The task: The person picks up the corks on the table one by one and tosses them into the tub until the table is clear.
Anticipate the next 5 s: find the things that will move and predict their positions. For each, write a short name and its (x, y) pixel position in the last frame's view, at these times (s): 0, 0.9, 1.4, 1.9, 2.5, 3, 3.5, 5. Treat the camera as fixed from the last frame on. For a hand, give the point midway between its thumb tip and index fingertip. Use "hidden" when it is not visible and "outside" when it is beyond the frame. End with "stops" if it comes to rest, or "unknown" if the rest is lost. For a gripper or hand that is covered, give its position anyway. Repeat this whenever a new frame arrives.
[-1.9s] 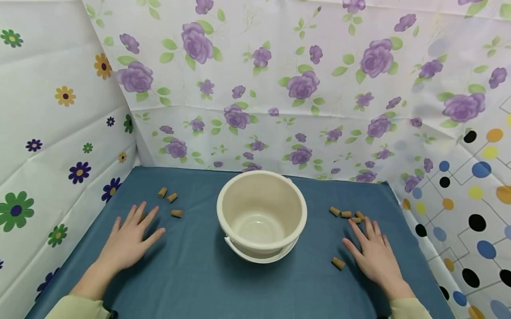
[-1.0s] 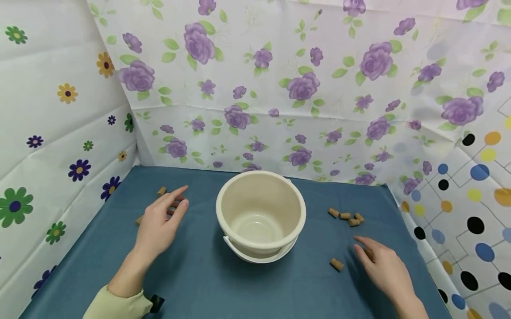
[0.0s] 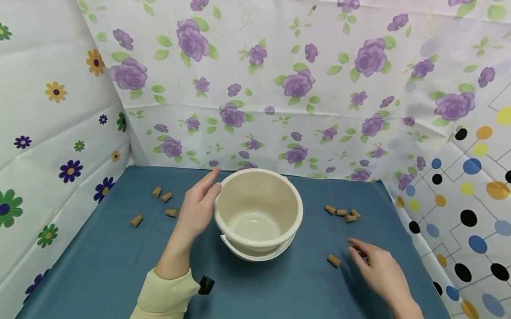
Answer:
right hand: (339, 241) (337, 242) (334, 242) (335, 249) (333, 254) (330, 257) (329, 257) (329, 261)

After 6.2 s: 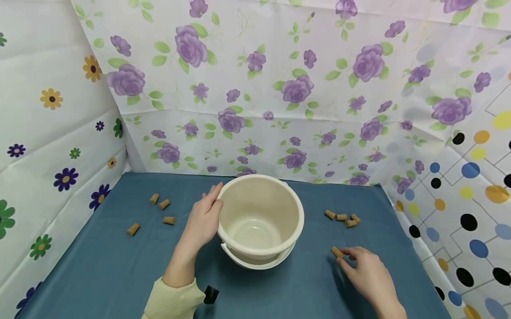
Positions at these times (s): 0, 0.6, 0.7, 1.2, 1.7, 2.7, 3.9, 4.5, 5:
brown cork: (338, 253) (337, 242) (337, 241) (334, 231) (329, 222) (318, 210) (302, 203) (294, 207) (282, 211)
right hand: (332, 255) (330, 244) (331, 242) (328, 232) (323, 222) (314, 211) (299, 205) (289, 209) (280, 213)

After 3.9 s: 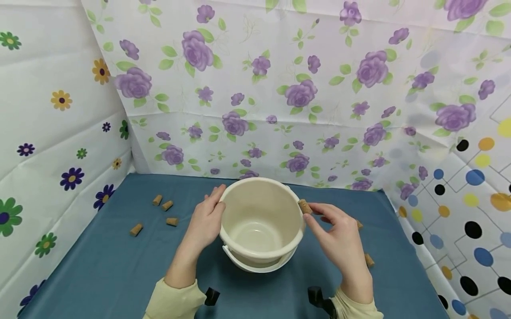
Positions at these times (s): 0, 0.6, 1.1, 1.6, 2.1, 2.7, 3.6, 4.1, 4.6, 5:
brown cork: (305, 206) (296, 210) (284, 214) (278, 218) (242, 223) (266, 247) (266, 247) hidden hidden hidden
right hand: (302, 208) (292, 212) (282, 216) (274, 220) (273, 220) (293, 214) (332, 226) (354, 242) (367, 254) (369, 256)

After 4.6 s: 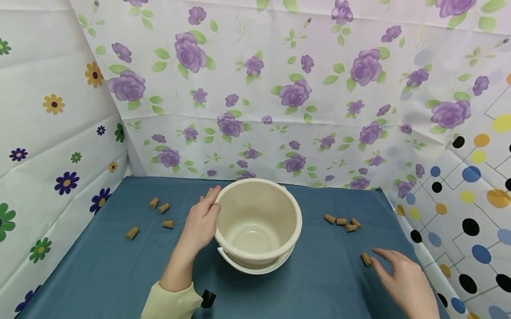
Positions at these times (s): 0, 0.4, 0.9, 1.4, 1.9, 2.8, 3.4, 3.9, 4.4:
right hand: (364, 254) (367, 256) (365, 257) (366, 263) stops

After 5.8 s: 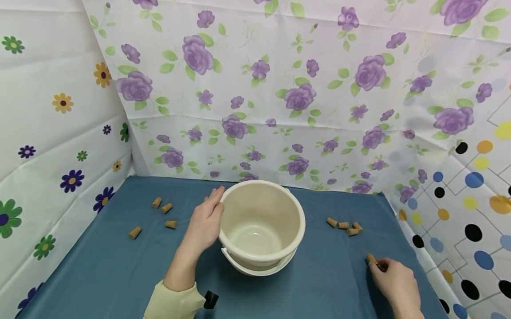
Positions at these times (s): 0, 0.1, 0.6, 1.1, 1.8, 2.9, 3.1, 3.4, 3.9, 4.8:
brown cork: (371, 260) (372, 258) (377, 244) (378, 233) (364, 222) (316, 204) (309, 204) (301, 208) (282, 215) (272, 218)
right hand: (367, 263) (368, 262) (372, 246) (373, 234) (359, 224) (313, 205) (307, 206) (298, 209) (280, 217) (271, 220)

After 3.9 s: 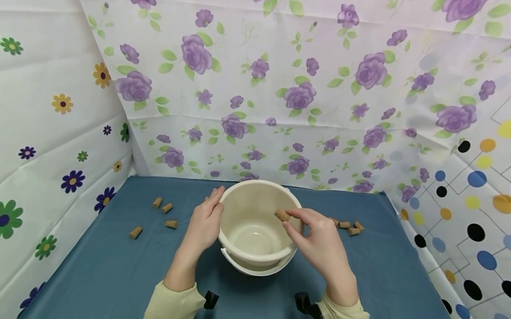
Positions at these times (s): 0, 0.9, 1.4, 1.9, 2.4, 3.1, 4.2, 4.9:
brown cork: (282, 215) (271, 218) (270, 217) (272, 242) (258, 252) stops
right hand: (280, 217) (271, 220) (269, 219) (272, 216) (272, 215) (287, 212) (344, 215) (364, 215)

